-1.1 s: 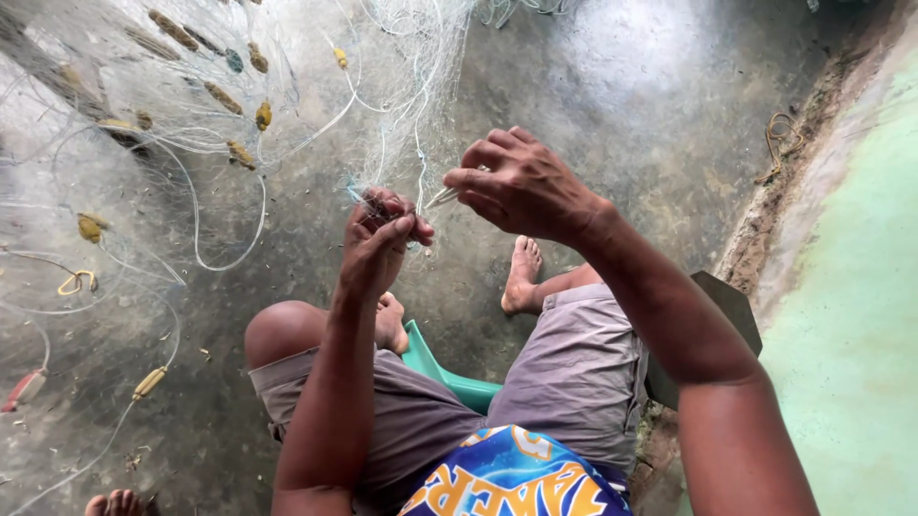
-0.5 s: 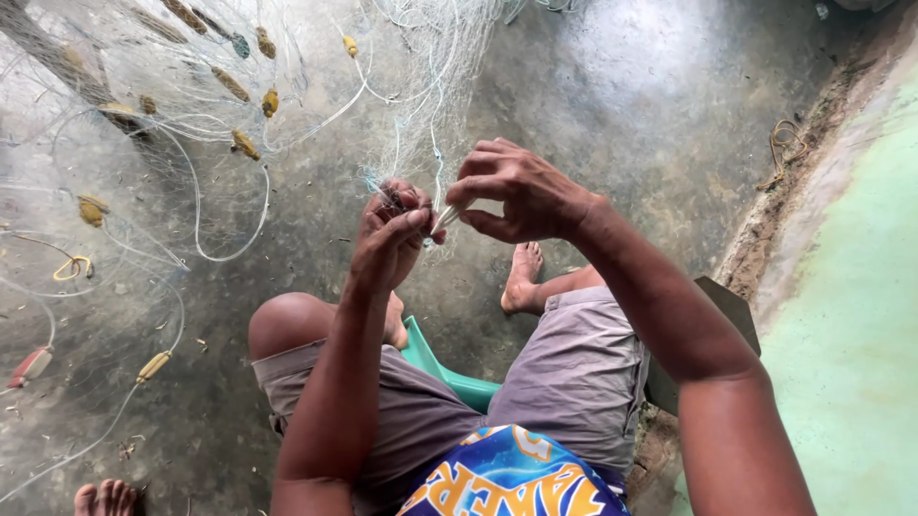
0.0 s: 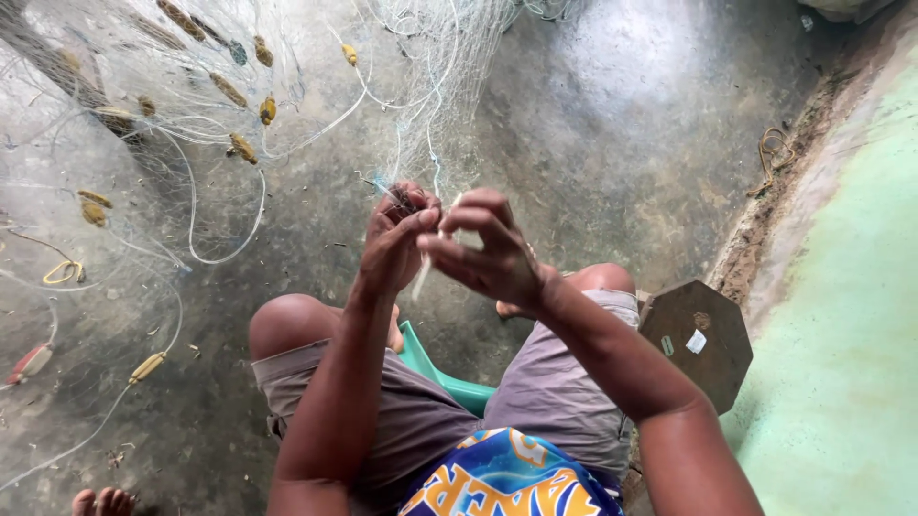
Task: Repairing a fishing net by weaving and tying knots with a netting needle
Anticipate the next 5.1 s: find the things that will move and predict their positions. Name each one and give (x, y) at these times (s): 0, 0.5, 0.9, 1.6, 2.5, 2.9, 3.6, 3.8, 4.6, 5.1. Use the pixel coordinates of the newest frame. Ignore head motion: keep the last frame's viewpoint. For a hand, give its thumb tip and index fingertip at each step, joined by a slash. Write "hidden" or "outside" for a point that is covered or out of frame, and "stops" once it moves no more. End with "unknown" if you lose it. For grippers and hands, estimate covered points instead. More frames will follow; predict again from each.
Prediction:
white netting needle: (430, 258) (559, 311) (479, 210) (463, 211) (428, 214) (528, 267) (478, 351) (530, 318) (646, 143) (691, 112)
translucent fishing net: (420, 112) (424, 112) (430, 115) (427, 119) (436, 115) (436, 121) (442, 124) stops
right hand: (428, 255)/(422, 250) (535, 321)/(533, 292) (491, 230)/(488, 207) (467, 221)/(465, 203) (424, 231)/(436, 194) (518, 282)/(516, 256) (467, 356)/(443, 351) (532, 331)/(494, 322) (644, 151)/(612, 146) (735, 62)/(707, 81)

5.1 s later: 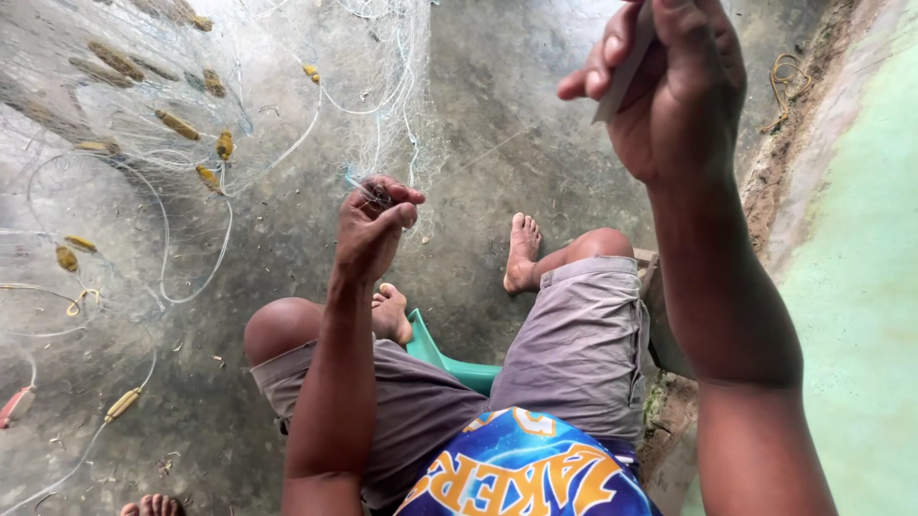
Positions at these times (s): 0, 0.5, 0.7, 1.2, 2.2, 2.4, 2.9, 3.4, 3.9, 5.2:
white netting needle: (628, 60) (740, 13) outside (564, 210) (504, 199) (493, 197) (483, 188) (487, 180) (482, 184) (474, 199)
translucent fishing net: (397, 112) (396, 110) (392, 104) (373, 97) (455, 78) (460, 76) (463, 77) (460, 76) (452, 78) (430, 77)
left hand: (414, 209)/(397, 194) (416, 200)/(395, 199) (417, 204)/(408, 177) (364, 182)/(370, 182) (452, 177)/(453, 179) (460, 178)/(460, 179) (467, 182)/(467, 186) (462, 180)/(465, 184) (460, 177)/(463, 180) (425, 181)/(427, 176)
right hand: outside/(640, 23) outside/(719, 28) (761, 27)/(716, 23) (562, 212)/(542, 208) (501, 210)/(511, 199) (496, 211)/(504, 200) (480, 191)/(485, 187) (488, 188)/(493, 180) (487, 198)/(493, 190) (483, 217)/(487, 207)

